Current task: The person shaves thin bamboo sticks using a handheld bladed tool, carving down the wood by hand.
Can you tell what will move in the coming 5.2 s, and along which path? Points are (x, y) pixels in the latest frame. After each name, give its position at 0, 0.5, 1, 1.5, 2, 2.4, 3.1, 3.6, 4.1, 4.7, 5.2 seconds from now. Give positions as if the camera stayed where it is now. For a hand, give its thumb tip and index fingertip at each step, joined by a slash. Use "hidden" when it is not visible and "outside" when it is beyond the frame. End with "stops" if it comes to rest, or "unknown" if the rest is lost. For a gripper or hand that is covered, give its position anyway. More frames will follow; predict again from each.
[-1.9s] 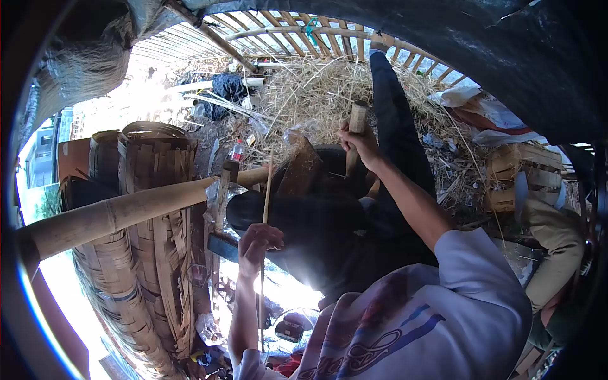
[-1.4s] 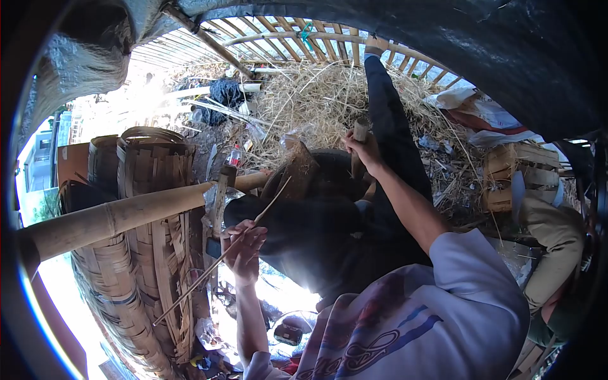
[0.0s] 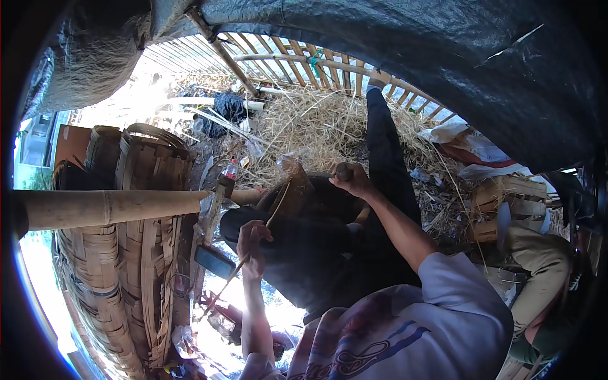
thin bamboo stick: (251, 251) (235, 246) (217, 225) (243, 217) (227, 214) (217, 212) (214, 213) (227, 228) (220, 227) (221, 231) (212, 231)
wooden-handled adze: (346, 176) (341, 172) (342, 172) (343, 173) (341, 176) (341, 176) (346, 160) (302, 164) (306, 183) (292, 174) (279, 188)
left hand: (252, 231)/(259, 222) (232, 231)/(245, 225) (216, 209)/(239, 218) (185, 206)/(205, 216) (159, 216)/(192, 217) (158, 226)/(189, 218) (151, 246)/(188, 227) (172, 277)/(206, 255) (170, 278)/(201, 257) (172, 275)/(202, 253) (176, 252)/(202, 253)
right hand: (332, 180)/(337, 177) (328, 177)/(338, 177) (330, 180)/(334, 177) (332, 180)/(339, 179) (331, 182)/(334, 179) (331, 183)/(338, 182) (331, 157)/(337, 159) (286, 166)/(294, 168) (291, 185)/(298, 189) (277, 176)/(284, 175) (270, 192)/(275, 191)

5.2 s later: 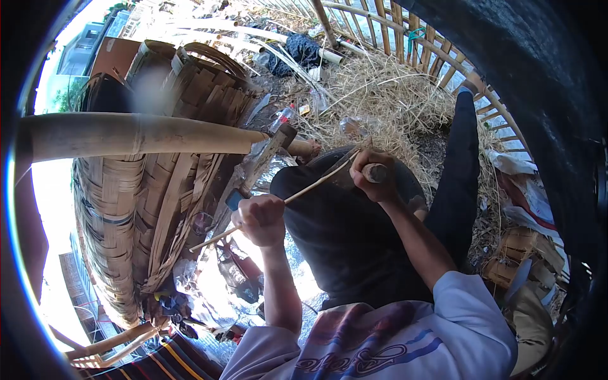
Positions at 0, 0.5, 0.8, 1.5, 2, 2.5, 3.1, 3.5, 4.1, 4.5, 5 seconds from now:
thin bamboo stick: (277, 204) (275, 207) (283, 205) (337, 126) (372, 113) (420, 126) (436, 158) (422, 160) (403, 197) (359, 252) (391, 261)
wooden-handled adze: (368, 172) (385, 166) (367, 173) (384, 163) (379, 156) (344, 169) (315, 177) (303, 186) (278, 201) (289, 196) (299, 191)
left hand: (225, 224)/(253, 224) (242, 205)/(245, 227) (252, 204)/(258, 227) (377, 135)/(374, 134) (386, 177)/(374, 143) (328, 152)/(324, 141) (303, 167)/(291, 148) (287, 182)/(271, 160) (254, 207)/(238, 178) (273, 203)/(254, 174) (283, 189)/(264, 169)
right hand: (355, 172)/(362, 174) (376, 159)/(377, 164) (350, 176)/(358, 180) (369, 171)/(371, 150) (368, 158)/(380, 138) (385, 157)/(392, 154) (443, 129)/(415, 115) (441, 131)/(415, 135) (394, 174)/(383, 183) (323, 258)/(330, 255) (387, 296)/(379, 255)

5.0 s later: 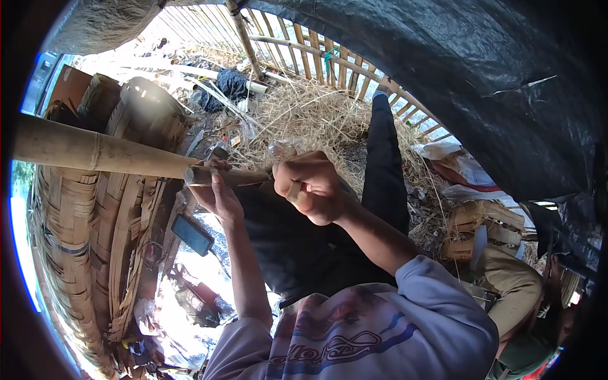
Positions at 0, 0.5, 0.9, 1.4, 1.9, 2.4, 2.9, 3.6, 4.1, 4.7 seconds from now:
thin bamboo stick: (296, 186) (330, 153) (331, 140) (345, 127) (342, 120) (353, 111) (353, 119) (360, 123) (354, 120) (355, 120)
wooden-handled adze: (228, 177) (235, 174) (244, 162) (254, 164) (270, 165) (276, 168) (298, 167) (291, 162) (291, 167) (308, 168)
left hand: (215, 174)/(199, 163) (222, 169)/(209, 158) (235, 150)/(228, 150) (251, 155)/(242, 156) (280, 156)/(276, 156) (283, 158)/(281, 160) (306, 159)/(301, 159) (302, 155)/(296, 157) (302, 158)/(294, 168) (321, 157)/(314, 166)
right hand: (295, 202)/(292, 196) (306, 136)/(325, 166) (350, 109)/(346, 138) (388, 95)/(377, 125) (380, 100)/(374, 107) (379, 97)/(376, 107) (389, 96)/(380, 110) (391, 98)/(384, 114) (383, 101)/(378, 114) (378, 103)/(379, 119)

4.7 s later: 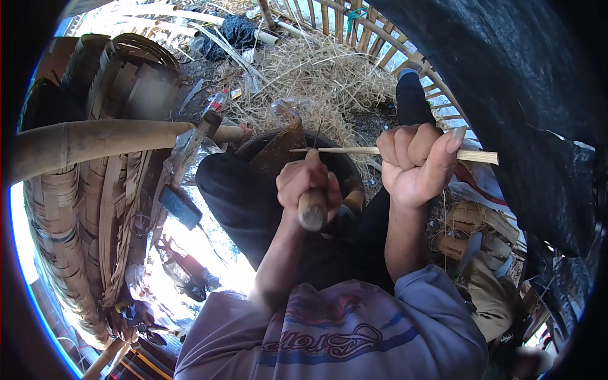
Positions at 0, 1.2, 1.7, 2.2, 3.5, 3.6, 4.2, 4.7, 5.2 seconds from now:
thin bamboo stick: (393, 152) (378, 171) (378, 172) (388, 162) (394, 153) (393, 147) (389, 153) stops
wooden-handled adze: (313, 185) (247, 207) (269, 184) (261, 178) (293, 174) (274, 172) (265, 150) (261, 162) (261, 152)
left hand: (332, 172)/(321, 184) (250, 202)/(237, 214) (285, 159)/(276, 174) (257, 161)/(248, 170) (300, 160)/(296, 165) (276, 155)/(270, 160) (274, 134)/(272, 139) (260, 145)/(256, 149) (266, 135)/(263, 140)
right hand: (436, 142)/(427, 158) (441, 192)/(405, 195) (434, 201)/(400, 198) (449, 177)/(402, 187) (448, 162)/(414, 177) (452, 152)/(415, 170) (454, 165)/(408, 179) (455, 160)/(410, 176) (441, 165)/(405, 175)

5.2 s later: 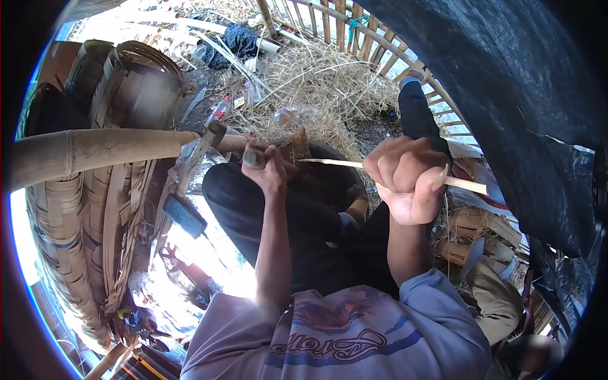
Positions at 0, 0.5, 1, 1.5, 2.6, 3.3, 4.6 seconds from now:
thin bamboo stick: (392, 170) (389, 168) (386, 169) (390, 165) (406, 167) (395, 164) (407, 181)
wooden-handled adze: (268, 163) (273, 165) (280, 158) (275, 171) (284, 181) (291, 190) (292, 189)
left hand: (272, 146)/(269, 152) (277, 149)/(276, 154) (286, 147)/(284, 154) (272, 156)/(269, 161) (285, 164)/(279, 171) (287, 176)/(283, 180) (303, 169)/(296, 176)
right hand: (444, 181)/(410, 188) (442, 175)/(409, 189) (438, 177)/(405, 190) (441, 170)/(407, 183) (468, 148)/(436, 177) (445, 159)/(424, 175) (441, 179)/(426, 191)

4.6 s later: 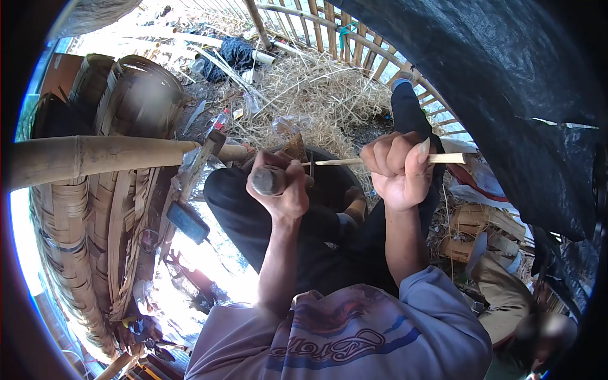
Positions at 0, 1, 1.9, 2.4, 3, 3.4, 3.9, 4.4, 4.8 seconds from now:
thin bamboo stick: (383, 160) (375, 157) (371, 159) (377, 145) (280, 148) (211, 180) (221, 232) (226, 231) (222, 234)
wooden-handled adze: (283, 180) (241, 197) (283, 179) (254, 198) (248, 233) (244, 259) (216, 264) (224, 258) (306, 206)
left hand: (293, 162)/(287, 168) (221, 182)/(216, 189) (284, 163)/(280, 169) (238, 184)/(232, 191) (229, 213)/(216, 193) (229, 249)/(190, 186) (205, 244)/(186, 238) (211, 251)/(191, 232) (156, 271)/(181, 247)
right hand: (414, 153)/(404, 169) (413, 149)/(388, 175) (406, 155)/(381, 178) (391, 136)/(374, 157) (257, 163)/(270, 185) (219, 195)/(233, 199) (242, 239)/(243, 220) (239, 269)/(230, 233) (291, 216)/(298, 206)

